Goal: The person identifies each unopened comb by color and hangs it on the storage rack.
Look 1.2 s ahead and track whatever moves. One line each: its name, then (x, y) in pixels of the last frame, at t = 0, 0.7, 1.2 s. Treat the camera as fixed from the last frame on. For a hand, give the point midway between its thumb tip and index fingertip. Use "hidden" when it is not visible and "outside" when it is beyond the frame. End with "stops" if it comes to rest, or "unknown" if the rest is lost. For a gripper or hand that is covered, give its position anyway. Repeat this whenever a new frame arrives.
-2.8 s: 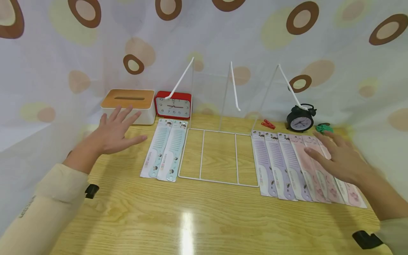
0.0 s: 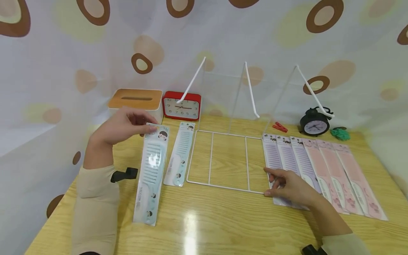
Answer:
packaged light blue comb: (152, 172) (180, 144) (197, 117)
left hand: (164, 128) (180, 100) (200, 76)

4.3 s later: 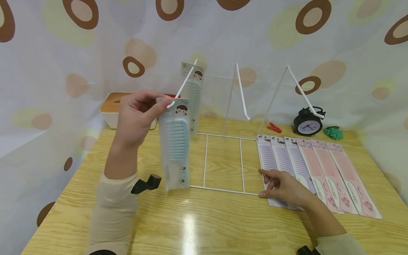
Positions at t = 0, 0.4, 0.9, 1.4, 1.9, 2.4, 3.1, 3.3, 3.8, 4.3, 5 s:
packaged light blue comb: (175, 143) (185, 124) (187, 111) (184, 114) stops
packaged purple comb: (267, 164) (267, 164) (267, 164) (267, 164) (272, 170) (275, 168) (255, 170) (252, 171) (232, 128) (224, 100) (231, 100)
left hand: (176, 102) (185, 90) (183, 90) (189, 162) (193, 173) stops
right hand: (261, 179) (262, 179) (261, 179) (267, 154) (266, 144) (277, 128) (264, 118) (260, 113) (249, 88) (246, 74) (276, 129)

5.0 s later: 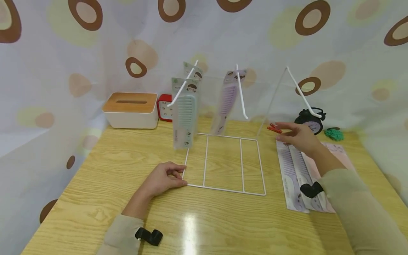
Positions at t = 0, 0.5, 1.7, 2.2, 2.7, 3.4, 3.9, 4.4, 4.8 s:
packaged purple comb: (289, 174) (290, 172) hidden (237, 135) (229, 115) stops
right hand: (276, 130) (279, 142) (267, 117) (253, 102) (252, 91) (272, 116) (290, 141) (284, 141) (288, 129)

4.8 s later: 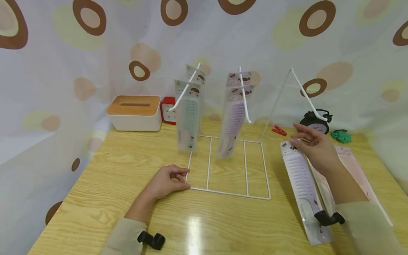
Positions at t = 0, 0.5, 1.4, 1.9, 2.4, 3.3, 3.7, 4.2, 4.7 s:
packaged purple comb: (304, 188) (263, 172) (230, 140) (236, 135) stops
packaged pink comb: (322, 184) (322, 184) (322, 184) (322, 184) (322, 184) (319, 181) (312, 171) (307, 157) (284, 126)
right hand: (293, 132) (285, 130) (262, 106) (280, 118) (301, 135) (301, 141) (321, 128) (334, 114) (311, 94)

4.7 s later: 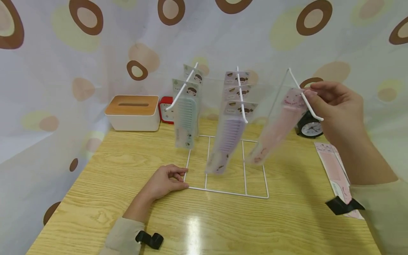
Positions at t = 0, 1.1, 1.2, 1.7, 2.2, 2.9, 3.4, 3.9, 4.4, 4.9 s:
packaged pink comb: (280, 125) (276, 105) stops
packaged pink comb: (336, 175) (336, 175) (336, 175) (336, 175) (328, 188) (312, 150) (298, 147) (285, 122) stops
right hand: (308, 93) (315, 113) (318, 122) (317, 148) (309, 148) (341, 118) (323, 107) (318, 97) (322, 114) (332, 140)

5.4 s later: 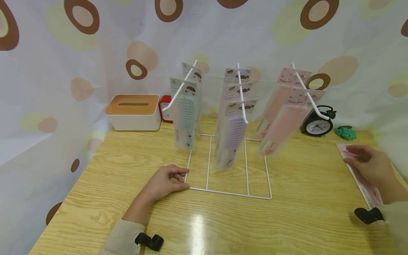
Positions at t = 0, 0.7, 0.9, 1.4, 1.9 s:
packaged pink comb: (366, 185) (355, 185) (352, 183) (332, 167) hidden
right hand: (343, 151) (331, 155) (326, 155) (341, 130) unknown

